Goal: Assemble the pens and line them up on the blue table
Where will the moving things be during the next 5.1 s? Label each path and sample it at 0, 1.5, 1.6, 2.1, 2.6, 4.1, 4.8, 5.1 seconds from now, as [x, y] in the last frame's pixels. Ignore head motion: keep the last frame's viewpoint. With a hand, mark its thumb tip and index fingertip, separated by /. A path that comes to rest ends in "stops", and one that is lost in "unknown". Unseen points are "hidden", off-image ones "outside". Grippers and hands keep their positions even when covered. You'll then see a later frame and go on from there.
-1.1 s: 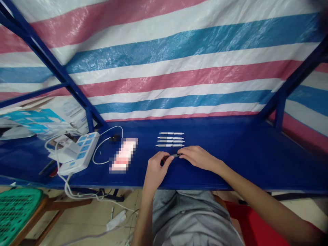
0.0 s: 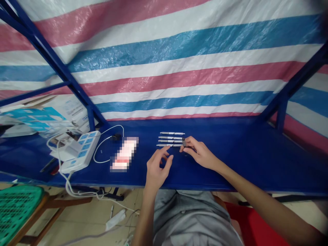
dark gray pen: [184, 144] [183, 146] [184, 146] [183, 147] [176, 145] [173, 149] stops
left hand: [170, 157]/[170, 147] [180, 157]/[181, 157] [180, 157]/[181, 157] [180, 157]/[181, 158] [171, 153]/[170, 149] [161, 150]/[165, 148] stops
right hand: [184, 148]/[183, 147] [182, 151]/[184, 151] [182, 151]/[184, 151] [182, 150]/[184, 151] [183, 151]/[177, 151] [185, 150]/[182, 151] stops

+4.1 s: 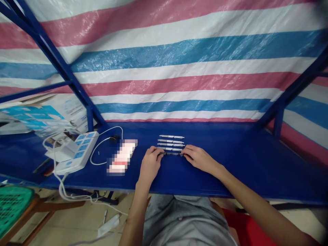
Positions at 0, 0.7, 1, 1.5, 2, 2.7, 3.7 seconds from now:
left hand: [160, 154]/[164, 152] [160, 154]/[164, 152] [160, 155]/[164, 153] [159, 154]/[164, 153] [160, 154]/[164, 154] [154, 163]/[151, 155] [160, 161]/[151, 148]
right hand: [184, 154]/[181, 155] [183, 154]/[181, 156] [183, 154]/[181, 156] [183, 155]/[181, 156] [184, 155]/[182, 156] [197, 164]/[194, 158] [194, 170]/[195, 153]

